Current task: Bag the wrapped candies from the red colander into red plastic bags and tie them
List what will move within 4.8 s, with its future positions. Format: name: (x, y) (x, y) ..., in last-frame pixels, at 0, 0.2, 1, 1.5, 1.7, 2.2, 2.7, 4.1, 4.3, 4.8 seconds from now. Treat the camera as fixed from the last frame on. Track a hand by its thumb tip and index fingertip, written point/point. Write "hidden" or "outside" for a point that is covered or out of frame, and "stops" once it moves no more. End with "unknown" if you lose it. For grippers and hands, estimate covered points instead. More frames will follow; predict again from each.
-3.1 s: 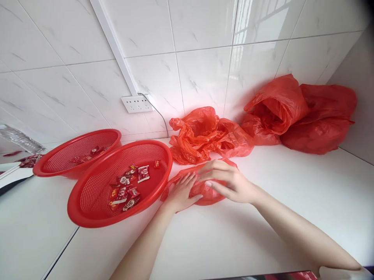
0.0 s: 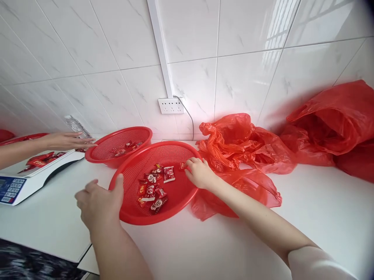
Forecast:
red plastic bag: (241, 192) (241, 192) (229, 205) (242, 216) stops
red plastic colander: (156, 182) (155, 181) (194, 136) (209, 138) (218, 140) (221, 141) (215, 136) (195, 125) (198, 122) (198, 128)
small dark red candy: hidden hidden hidden hidden hidden hidden hidden (246, 178) (246, 179) (235, 179)
red and yellow candy: hidden hidden hidden hidden (192, 151) (196, 158) (192, 155) (184, 155) (185, 155) (186, 159)
left hand: (123, 177)/(102, 180) (126, 190)/(124, 193) (186, 173)/(185, 168) (204, 180)/(203, 173) (208, 183)/(206, 179) (210, 185)/(208, 182) (206, 182)/(204, 180) (203, 180)/(199, 172) (203, 181)/(200, 172) (205, 181)/(204, 174)
right hand: (187, 170)/(186, 169) (190, 167)/(187, 167) (215, 217)/(207, 202) (228, 174)/(222, 173) (223, 170)/(218, 161) (223, 177)/(216, 164) (230, 169)/(222, 161) (247, 182)/(231, 179) (247, 183)/(232, 179) (229, 184)/(226, 184)

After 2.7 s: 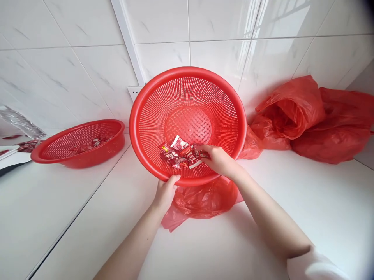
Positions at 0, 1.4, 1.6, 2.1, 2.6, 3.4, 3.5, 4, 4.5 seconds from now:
red plastic colander: (188, 127) (165, 115) (167, 112) (168, 118) (179, 120) (167, 115) (175, 118) (163, 115) (171, 118)
small dark red candy: hidden (213, 165) (213, 165) (204, 167) (200, 190) stops
red and yellow candy: (164, 148) (154, 148) (155, 147) (155, 151) (162, 154) (157, 153) (160, 154) stops
left hand: (179, 174)/(177, 172) (175, 171)/(171, 164) (175, 172)/(172, 164) (177, 172)/(176, 166) (185, 177)/(186, 170) (182, 174)/(181, 164) (184, 176)/(183, 166) (178, 173)/(179, 161) (181, 174)/(181, 162)
right hand: (203, 158)/(194, 152) (215, 169)/(200, 167) (215, 169)/(201, 167) (200, 172)/(197, 173) (184, 174)/(182, 165) (192, 169)/(188, 173) (184, 174)/(176, 170) (193, 180)/(180, 165) (198, 167)/(187, 166)

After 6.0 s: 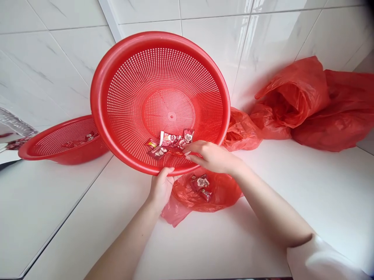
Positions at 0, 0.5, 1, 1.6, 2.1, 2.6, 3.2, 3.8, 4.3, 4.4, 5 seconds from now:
red plastic colander: (160, 104) (159, 107) (173, 107) (167, 109) (169, 106) (170, 101) (176, 106) (153, 100) (146, 90) (146, 92) (148, 97)
dark candy with white label: (159, 152) (161, 154) (173, 159) (171, 156) (171, 157) (171, 157) (182, 162) (206, 189) stops
red and yellow candy: (151, 143) (153, 146) (159, 146) (157, 146) (157, 146) (156, 144) (164, 149) (157, 148) stops
left hand: (175, 166)/(175, 154) (175, 167)/(176, 163) (179, 170)/(179, 164) (177, 166)/(177, 155) (178, 167)/(178, 156) (179, 168)/(175, 154) (179, 169)/(177, 155) (173, 164)/(171, 152) (171, 165)/(170, 151) (171, 165)/(169, 151) (171, 165)/(172, 158)
right hand: (188, 159)/(183, 157) (180, 168)/(176, 157) (178, 178)/(175, 156) (198, 161)/(187, 159) (201, 156)/(192, 160) (189, 164)/(184, 160) (187, 160)/(178, 157) (208, 156)/(181, 149) (207, 156)/(182, 148) (207, 156)/(182, 151) (199, 153)/(199, 156)

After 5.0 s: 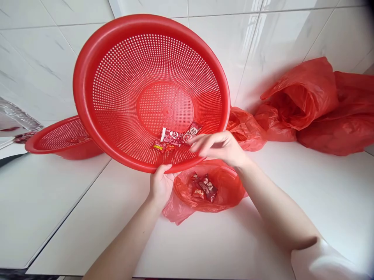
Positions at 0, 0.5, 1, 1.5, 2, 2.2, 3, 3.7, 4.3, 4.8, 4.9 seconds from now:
red plastic colander: (151, 94) (161, 99) (165, 100) (166, 102) (165, 104) (165, 102) (169, 103) (171, 103) (179, 108) (168, 101) (163, 99)
red and white candy packet: (188, 136) (193, 143) (194, 143) (194, 143) (193, 143) (193, 143) (194, 144) (195, 145) (194, 152) (198, 155) (205, 158)
red and yellow candy: (158, 146) (160, 146) (162, 146) (162, 146) (161, 147) (162, 146) (163, 147) (163, 147) (168, 148) (162, 145) (159, 145)
right hand: (201, 152)/(201, 154) (208, 128)/(214, 124) (207, 131)/(213, 123) (212, 130)/(206, 120) (223, 135)/(220, 113) (222, 135)/(219, 114) (222, 133)/(233, 132) (224, 131)/(235, 131) (194, 158)/(188, 151) (202, 161)/(193, 150) (206, 165)/(202, 159)

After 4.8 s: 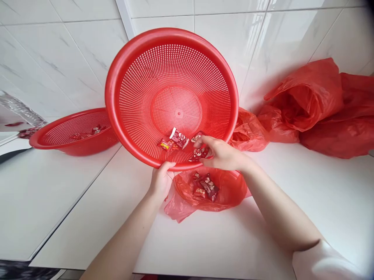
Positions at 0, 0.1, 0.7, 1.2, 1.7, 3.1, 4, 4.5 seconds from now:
red plastic colander: (172, 100) (167, 98) (184, 97) (200, 108) (190, 108) (179, 103) (176, 107) (192, 108)
red and white candy packet: (200, 154) (207, 158) (201, 188) stops
red and yellow candy: (165, 144) (162, 143) (170, 145) (180, 156) (198, 141) (240, 188) (240, 188) hidden
small red candy: hidden hidden hidden hidden (195, 165) (194, 153) (209, 162) (226, 187)
left hand: (177, 161)/(177, 153) (175, 160)/(175, 152) (181, 165)/(181, 152) (184, 169)/(186, 157) (178, 165)/(179, 164) (174, 162)/(176, 154) (174, 163)/(176, 158) (181, 166)/(183, 157)
right hand: (205, 161)/(196, 150) (208, 165)/(204, 159) (195, 157)/(191, 146) (184, 164)/(176, 150) (200, 147)/(202, 151) (201, 151)/(196, 152) (212, 160)/(204, 164) (189, 169)/(183, 155)

